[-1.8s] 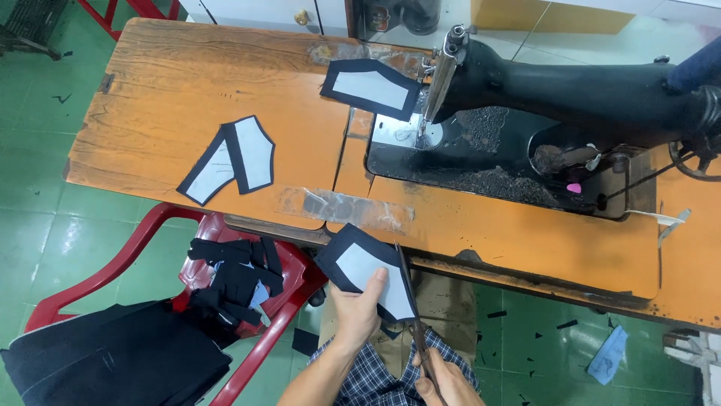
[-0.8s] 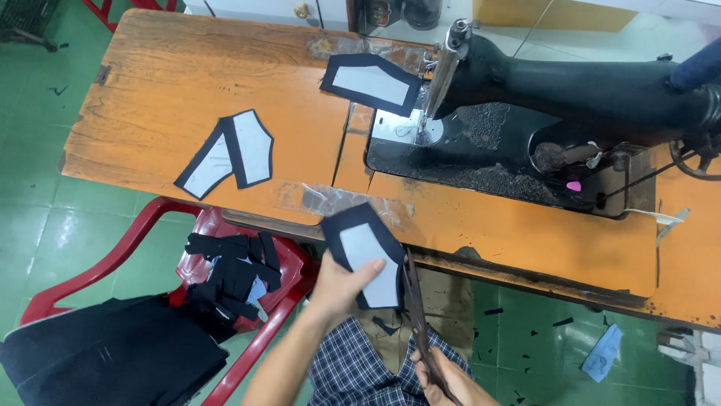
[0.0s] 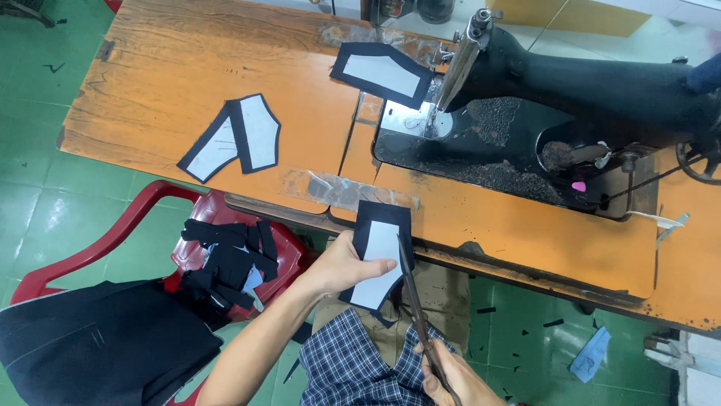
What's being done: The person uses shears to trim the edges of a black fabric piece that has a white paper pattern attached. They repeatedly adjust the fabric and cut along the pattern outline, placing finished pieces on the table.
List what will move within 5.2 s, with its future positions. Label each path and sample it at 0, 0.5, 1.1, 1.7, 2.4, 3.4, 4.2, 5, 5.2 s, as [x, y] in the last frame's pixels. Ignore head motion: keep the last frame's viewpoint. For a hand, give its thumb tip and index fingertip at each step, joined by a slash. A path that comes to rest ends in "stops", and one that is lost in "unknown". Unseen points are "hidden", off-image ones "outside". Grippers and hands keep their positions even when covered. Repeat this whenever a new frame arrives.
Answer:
black fabric piece with white pattern: [379, 256] [378, 256] [382, 256] [387, 255] [398, 258] [396, 264] [396, 267] [391, 267] [386, 266]
left hand: [392, 264]/[390, 258] [391, 265]/[390, 259] [395, 265]/[396, 258] [388, 242]/[393, 232] [401, 246]/[402, 244] [399, 249]/[398, 255] [399, 250]/[397, 256] [395, 250]/[398, 249] [394, 254]/[395, 250]
right hand: [434, 337]/[410, 350] [431, 336]/[408, 353] [420, 358]/[415, 354] [416, 355]/[418, 347] [427, 334]/[415, 345] [416, 349]/[413, 335] [417, 347]/[412, 339] stops

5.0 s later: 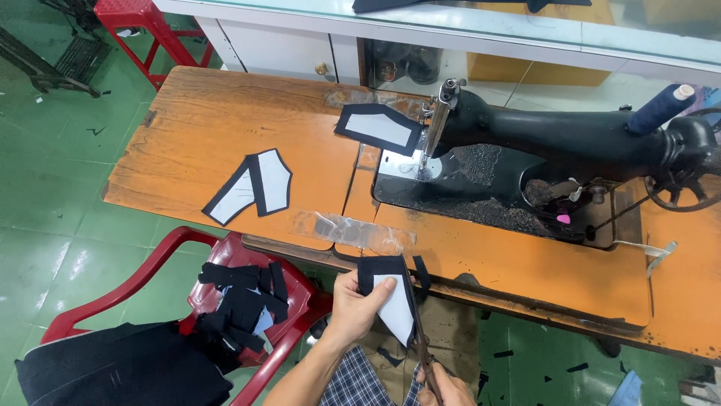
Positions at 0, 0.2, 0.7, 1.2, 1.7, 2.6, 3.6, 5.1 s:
large metal shears: [422, 347] [427, 346] [478, 316] [473, 291] [451, 282] [405, 337] [407, 337] [461, 295]
black fabric piece with white pattern: [389, 298] [384, 297] [413, 363] [423, 320] [377, 310] [356, 275] [365, 280] [371, 298]
left hand: [391, 281]/[395, 281] [391, 285]/[392, 282] [430, 370]/[419, 364] outside/[419, 397] [382, 324]/[382, 303] [365, 274]/[351, 261] [374, 280]/[362, 264] [386, 303]/[382, 289]
right hand: [422, 383]/[418, 380] [423, 384]/[420, 379] [436, 368]/[452, 358] [425, 332]/[441, 315] [410, 323]/[425, 306] [412, 344]/[394, 363] [396, 369]/[396, 355] [448, 334]/[432, 326]

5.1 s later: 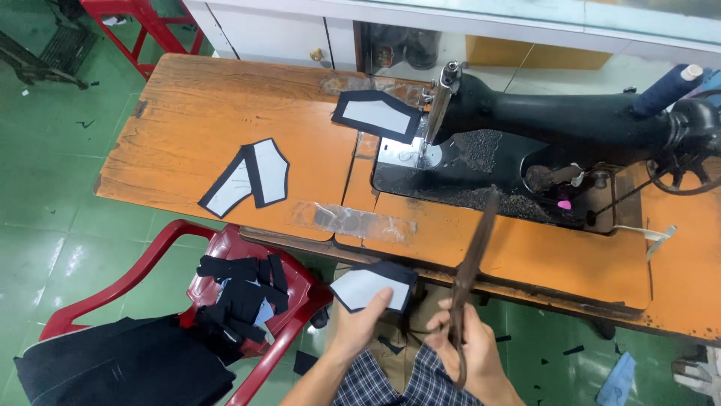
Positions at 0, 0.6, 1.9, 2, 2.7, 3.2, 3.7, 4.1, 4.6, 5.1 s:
large metal shears: [463, 282] [407, 331] [464, 295] [465, 299] [415, 329] [412, 333] [410, 333] [412, 334] [418, 335] [422, 340]
black fabric piece with white pattern: [373, 288] [336, 277] [420, 344] [413, 354] [370, 292] [377, 297] [376, 299] [378, 299] [358, 293] [360, 293]
left hand: [388, 292]/[384, 278] [356, 280]/[350, 267] [422, 371]/[432, 309] [421, 363]/[419, 356] [373, 273]/[380, 269] [376, 278]/[381, 269] [374, 280]/[376, 287] [374, 282]/[378, 280] [374, 276]/[366, 285] [376, 277]/[375, 281]
right hand: [450, 321]/[434, 313] [420, 346]/[400, 365] [436, 349]/[448, 321] [436, 359]/[448, 316] [427, 344]/[403, 359] [405, 376]/[405, 362] [402, 372]/[402, 362] [405, 367]/[404, 369] [424, 373]/[416, 379] [419, 382]/[416, 375]

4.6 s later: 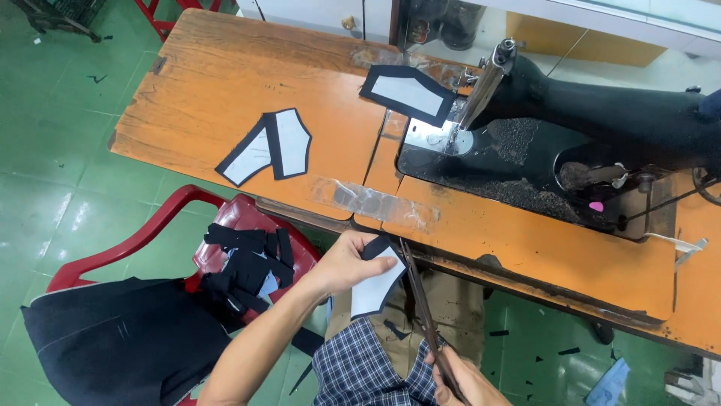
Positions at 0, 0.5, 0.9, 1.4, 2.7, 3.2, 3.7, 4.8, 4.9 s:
left hand: [394, 261]/[385, 269] [396, 262]/[394, 266] [397, 262]/[395, 267] [397, 260]/[391, 266] [394, 262]/[385, 268] [386, 249]/[389, 250] [380, 253]/[379, 258] [380, 254]/[384, 248] [380, 255]/[385, 249]
right hand: [431, 362]/[421, 366] [428, 371]/[422, 363] [428, 369]/[426, 366] [439, 364]/[434, 364] [434, 368]/[433, 364] [426, 339]/[407, 356] [425, 337]/[409, 354] [416, 368]/[416, 349] [417, 367]/[417, 350]

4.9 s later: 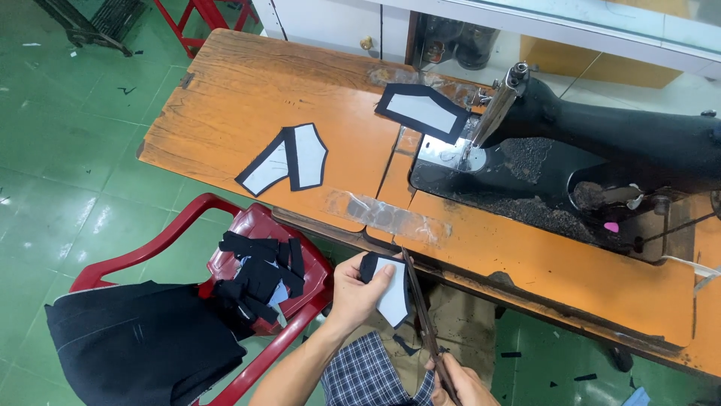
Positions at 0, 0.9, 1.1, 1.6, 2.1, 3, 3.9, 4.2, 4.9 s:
large metal shears: [429, 337] [480, 292] [477, 287] [442, 332] [431, 340] [434, 342] [438, 343] [438, 343] [429, 339]
black fabric piece with white pattern: [386, 286] [405, 287] [404, 292] [375, 265] [383, 275] [382, 271] [389, 272] stops
left hand: [391, 268]/[395, 262] [386, 260]/[404, 258] [385, 272]/[400, 266] [389, 265]/[386, 254] [398, 270]/[394, 250] [399, 268]/[395, 259] [406, 269]/[401, 259] [406, 270]/[402, 259] [399, 255]/[402, 243]
right hand: [425, 384]/[425, 367] [436, 344]/[454, 316] [431, 323]/[448, 308] [450, 359]/[432, 362] [426, 386]/[423, 374] [440, 385]/[432, 387] [435, 391]/[433, 382] [434, 391]/[435, 385] [439, 361]/[418, 377]

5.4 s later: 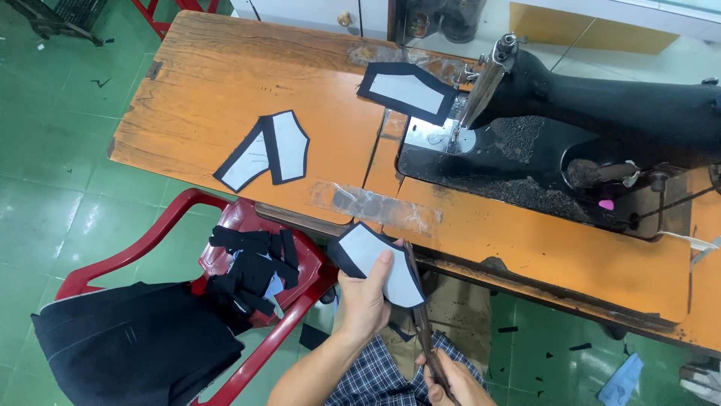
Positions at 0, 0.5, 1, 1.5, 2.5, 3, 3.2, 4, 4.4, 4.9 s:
large metal shears: [424, 327] [425, 328] [426, 328] [424, 330] [431, 325] [431, 326] [431, 327] [429, 328] [425, 321] [491, 296]
black fabric piece with white pattern: [377, 264] [376, 267] [377, 268] [379, 271] [383, 265] [380, 265] [381, 267] [382, 266] [381, 261] [305, 152]
left hand: [386, 253]/[380, 236] [387, 257]/[379, 237] [388, 259]/[383, 238] [390, 261]/[382, 239] [401, 265]/[398, 248] [399, 264]/[397, 248] [399, 267]/[397, 251] [401, 264]/[403, 242] [398, 261]/[401, 238] [375, 92]/[373, 82]
right hand: [432, 349]/[415, 367] [423, 369]/[419, 363] [423, 368]/[421, 363] [419, 367]/[418, 366] [429, 372]/[426, 361] [428, 372]/[426, 361] [429, 369]/[427, 364] [426, 366]/[424, 363] [441, 340]/[416, 354] [475, 347]/[470, 335]

